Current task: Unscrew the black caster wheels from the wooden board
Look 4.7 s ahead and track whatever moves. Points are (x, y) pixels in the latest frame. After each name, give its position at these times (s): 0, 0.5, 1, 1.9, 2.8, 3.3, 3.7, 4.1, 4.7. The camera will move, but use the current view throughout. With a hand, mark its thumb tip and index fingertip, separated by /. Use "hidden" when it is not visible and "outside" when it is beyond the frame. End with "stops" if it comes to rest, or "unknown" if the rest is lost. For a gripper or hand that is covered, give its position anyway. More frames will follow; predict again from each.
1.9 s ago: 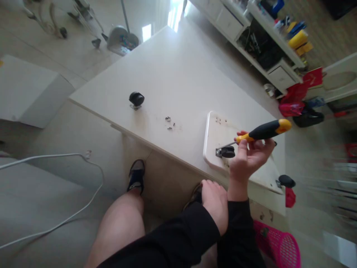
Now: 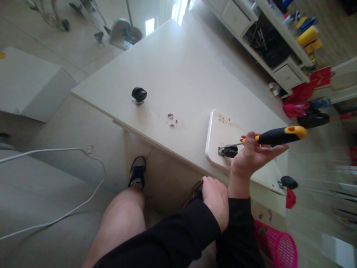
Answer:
black and yellow screwdriver: (269, 138) (270, 137) (258, 127) (256, 122) (257, 122) (259, 122) (259, 125) (260, 126) (255, 123)
left hand: (221, 188)/(220, 190) (221, 189)/(221, 190) (213, 144)/(212, 142) (233, 139)/(234, 141) (234, 140)/(236, 142) (235, 140)/(237, 143) (232, 142)/(235, 142) (233, 142)/(234, 143) (232, 140)/(234, 139)
right hand: (250, 135)/(275, 139) (253, 132)/(270, 139) (254, 133)/(261, 127) (244, 131)/(259, 127) (244, 131)/(264, 128) (246, 132)/(265, 128) (243, 130)/(263, 128) (241, 131)/(263, 127) (239, 130)/(260, 127)

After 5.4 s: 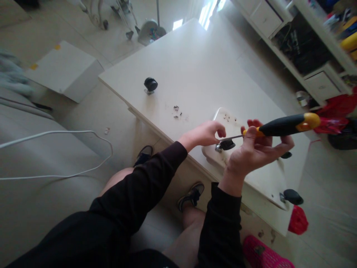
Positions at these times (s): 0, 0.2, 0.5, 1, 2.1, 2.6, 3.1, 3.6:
black and yellow screwdriver: (273, 128) (303, 143) (313, 168) (297, 167) (274, 157) (270, 157) (266, 156) (266, 156)
left hand: (218, 142)/(225, 139) (214, 141)/(219, 144) (215, 142)/(217, 144) (215, 142)/(214, 144) (214, 141)/(214, 143) (209, 129)/(208, 130) (179, 111)/(176, 111) (221, 145)/(221, 133)
right hand: (253, 127)/(278, 131) (275, 136)/(308, 146) (291, 158)/(315, 171) (285, 159)/(297, 168) (267, 150)/(276, 159) (262, 148)/(272, 155) (261, 148)/(271, 154) (261, 148)/(271, 153)

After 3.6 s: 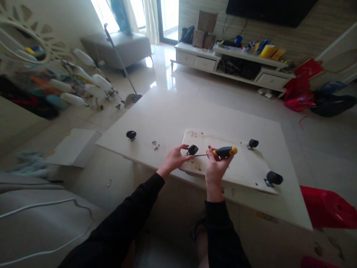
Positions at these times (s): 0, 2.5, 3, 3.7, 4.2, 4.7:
black and yellow screwdriver: (219, 152) (180, 188) (212, 255) outside (291, 213) (272, 194)
white wooden board: (230, 162) (230, 162) (230, 162) (230, 162) (230, 162) (223, 152)
black caster wheel: (192, 150) (145, 134) stops
black caster wheel: (273, 179) (273, 179) (273, 179) (273, 179) (273, 179) (265, 176)
right hand: (210, 148)/(224, 148) (179, 190)/(180, 176) (202, 245)/(208, 238) outside/(282, 267) (289, 199)/(285, 202) (274, 184)/(270, 184)

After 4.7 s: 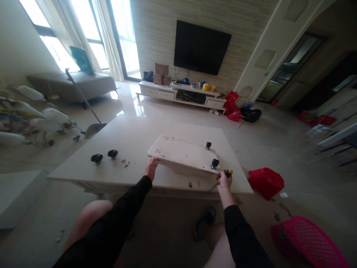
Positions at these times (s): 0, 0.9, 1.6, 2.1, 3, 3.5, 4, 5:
black and yellow screwdriver: (224, 176) (196, 178) (186, 182) (189, 160) (184, 152) (178, 152) (176, 150) (174, 149)
white wooden board: (184, 154) (173, 148) (177, 146) (173, 143) stops
black caster wheel: (215, 163) (183, 167) (175, 164) (174, 163) stops
left hand: (157, 158)/(156, 161) (166, 157)/(164, 161) (165, 155)/(166, 153) (165, 166)/(171, 160) (166, 163)/(168, 163) (167, 161)/(170, 159) (173, 161)/(172, 161) (173, 160)/(172, 162)
right hand: (223, 168)/(222, 169) (195, 165)/(196, 170) (179, 173)/(183, 177) (192, 154)/(191, 156) (184, 152)/(188, 148) (176, 152)/(180, 147) (171, 152)/(177, 144) (169, 154)/(177, 147)

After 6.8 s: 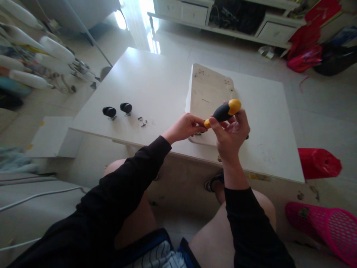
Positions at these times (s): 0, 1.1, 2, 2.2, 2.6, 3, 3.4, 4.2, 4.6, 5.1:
black and yellow screwdriver: (220, 114) (218, 110) (219, 112) (219, 110) (216, 111) (230, 108) (251, 108) (255, 108) (258, 114) (259, 117)
small metal screw: hidden hidden hidden hidden hidden hidden (195, 120) (190, 122) (134, 116) (137, 115)
left hand: (207, 130)/(204, 132) (207, 132)/(206, 130) (206, 133)/(202, 131) (206, 132)/(205, 132) (206, 132)/(199, 129) (202, 129)/(201, 122) (193, 121)/(196, 121) (188, 123)/(189, 123) (138, 117)/(135, 117) (139, 116)/(136, 117)
right hand: (208, 121)/(223, 112) (209, 118)/(225, 107) (207, 119)/(221, 108) (209, 118)/(225, 104) (206, 119)/(223, 104) (221, 112)/(243, 104) (249, 109)/(266, 107) (253, 110)/(267, 108) (256, 114)/(274, 116) (260, 115)/(273, 119)

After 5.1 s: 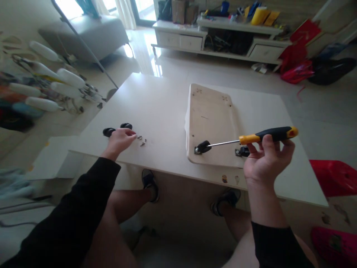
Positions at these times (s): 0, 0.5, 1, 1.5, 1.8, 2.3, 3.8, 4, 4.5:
black and yellow screwdriver: (262, 137) (260, 138) (256, 138) (243, 141) (238, 140) (235, 142) (231, 139) stops
small metal screw: (136, 136) (126, 145) stops
left hand: (138, 136)/(135, 137) (170, 137)/(171, 136) (196, 152)/(206, 139) (194, 151)/(197, 142) (195, 149)/(199, 140) (201, 149)/(208, 140) (217, 154)/(213, 149) (216, 151)/(213, 149) (215, 151)/(212, 151)
right hand: (263, 135)/(278, 138) (264, 134)/(277, 136) (254, 139)/(274, 139) (240, 143)/(260, 140) (232, 143)/(252, 138) (229, 147)/(248, 139) (221, 144)/(240, 133) (220, 144)/(239, 131) (217, 144)/(236, 131)

